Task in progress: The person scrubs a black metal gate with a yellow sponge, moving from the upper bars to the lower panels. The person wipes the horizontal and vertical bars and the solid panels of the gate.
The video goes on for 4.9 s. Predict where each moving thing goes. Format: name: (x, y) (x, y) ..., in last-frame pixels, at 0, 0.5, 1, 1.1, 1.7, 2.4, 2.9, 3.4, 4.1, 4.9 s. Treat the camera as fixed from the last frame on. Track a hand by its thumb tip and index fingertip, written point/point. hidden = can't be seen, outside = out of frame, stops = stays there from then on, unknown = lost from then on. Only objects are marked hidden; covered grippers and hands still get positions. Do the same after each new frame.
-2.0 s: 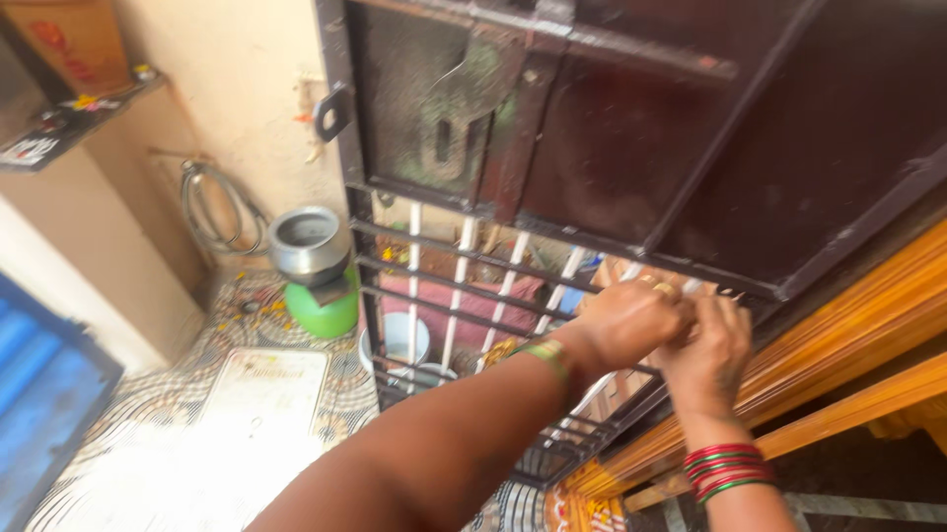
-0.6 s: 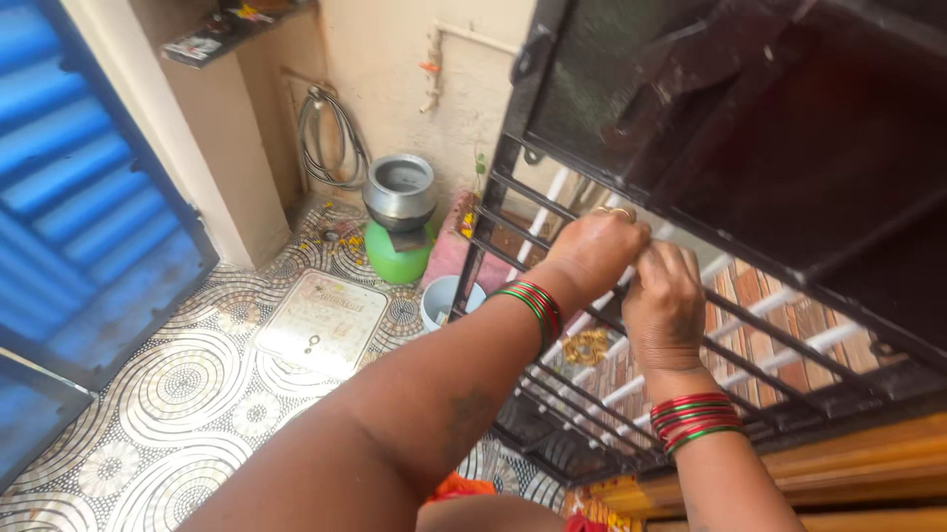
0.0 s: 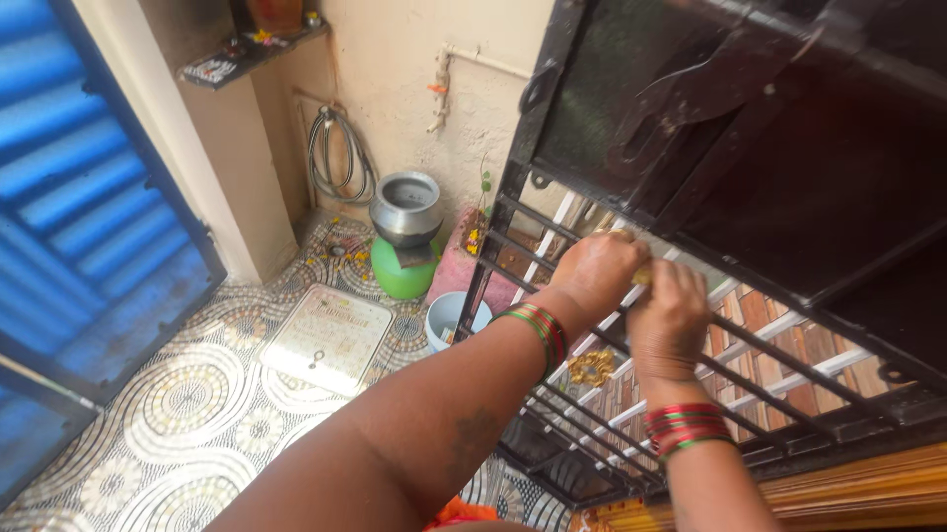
yellow sponge piece: hidden (722, 317) (724, 328) (721, 329) (733, 335) (644, 268) (605, 246) (680, 311) (672, 307) (719, 376)
yellow sponge piece: (641, 273) hidden hidden hidden hidden (567, 201) (559, 194) (604, 283) (556, 262) (510, 241)
left hand: (622, 272)/(639, 265) (674, 310)/(696, 307) (553, 247)/(570, 235) (590, 270)/(605, 264) (525, 214)/(535, 204) (550, 196)/(561, 191) (540, 198)/(554, 186) (584, 290)/(601, 281) (493, 253)/(499, 254) (496, 247)/(509, 246)
right hand: (663, 296)/(652, 279) (734, 335)/(731, 314) (736, 334)/(732, 316) (732, 336)/(730, 318) (746, 349)/(744, 333) (658, 275)/(647, 265) (626, 250)/(619, 240) (693, 326)/(689, 301) (675, 317)/(668, 295) (734, 390)/(722, 363)

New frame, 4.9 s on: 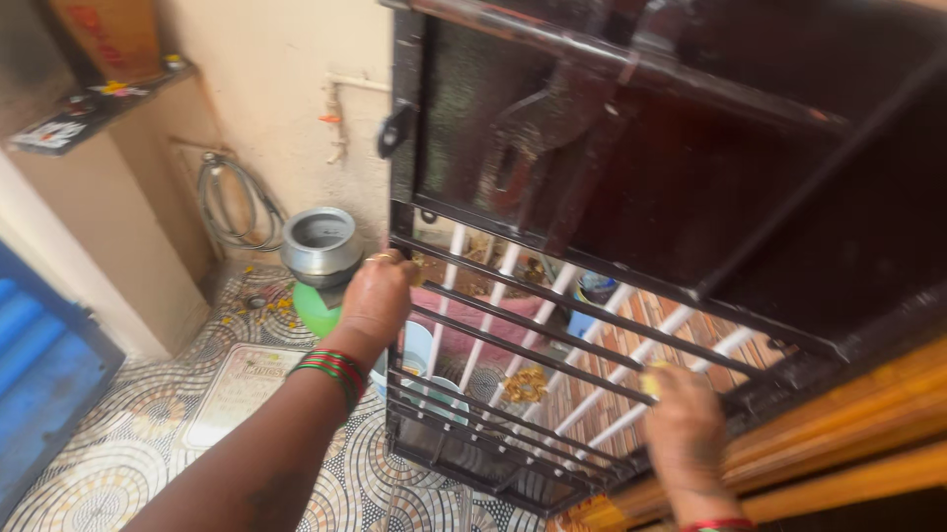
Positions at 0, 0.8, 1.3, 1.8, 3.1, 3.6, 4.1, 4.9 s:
yellow sponge piece: (651, 381) (702, 393) (510, 360) (525, 362) hidden hidden hidden (632, 395)
yellow sponge piece: (416, 272) hidden hidden hidden hidden hidden outside (604, 392)
left hand: (401, 280)/(416, 277) (483, 360)/(502, 349) outside outside outside/(194, 527) outside/(235, 522) outside/(137, 518) (581, 393)/(607, 390)
right hand: (668, 394)/(652, 367) (687, 392)/(693, 376) (516, 369)/(514, 352) (534, 365)/(533, 358) unknown

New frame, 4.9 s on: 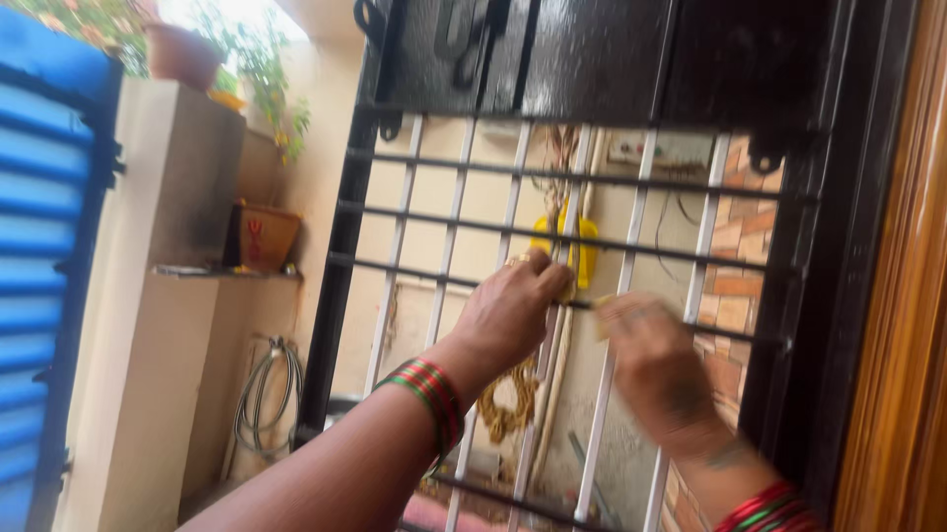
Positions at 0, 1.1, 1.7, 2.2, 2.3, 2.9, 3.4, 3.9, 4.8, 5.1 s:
yellow sponge piece: (602, 313) (682, 230) (789, 246) (771, 235) (779, 238) (767, 241) (772, 246) hidden hidden (799, 258)
yellow sponge piece: (565, 290) hidden (624, 216) hidden hidden hidden hidden hidden (541, 219) (542, 216)
left hand: (544, 296)/(567, 283) (593, 212)/(604, 199) (596, 221)/(604, 209) (722, 241)/(732, 235) (644, 232)/(663, 218) (729, 257)/(745, 241) (534, 218)/(536, 208) (518, 229)/(526, 213) stops
right hand: (634, 341)/(608, 308) (702, 234)/(692, 202) (798, 251)/(794, 240) (785, 244)/(779, 245) (794, 254)/(784, 249) (778, 255)/(771, 259) (786, 261)/(768, 253) (558, 214)/(545, 201) (590, 246)/(577, 226) (803, 263)/(800, 255)

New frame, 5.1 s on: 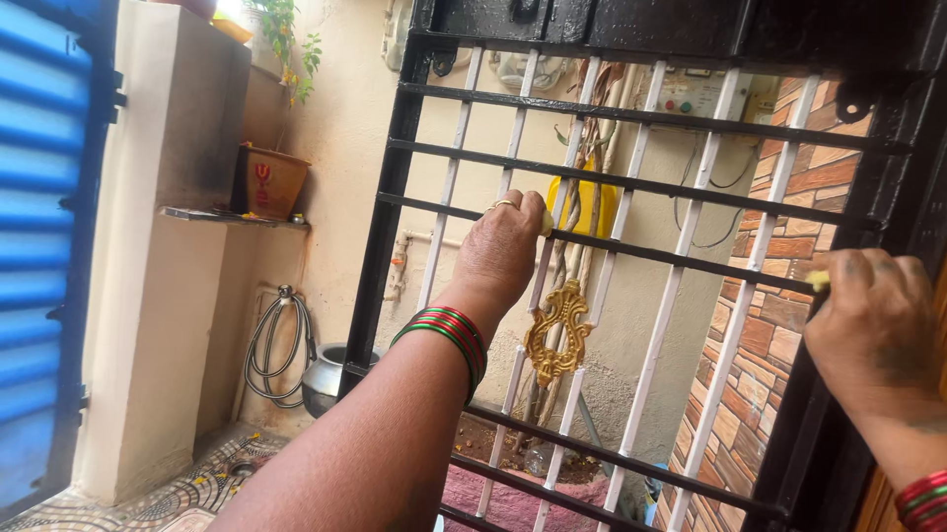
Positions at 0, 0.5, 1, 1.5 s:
yellow sponge piece: (818, 279) (680, 250) (695, 253) hidden
left hand: (520, 233)/(529, 214) (535, 221)/(541, 196) (527, 238)/(560, 219) (655, 252)/(675, 239)
right hand: (822, 285)/(819, 276) (696, 259)/(690, 251) (701, 255)/(695, 242) (696, 249)/(685, 247)

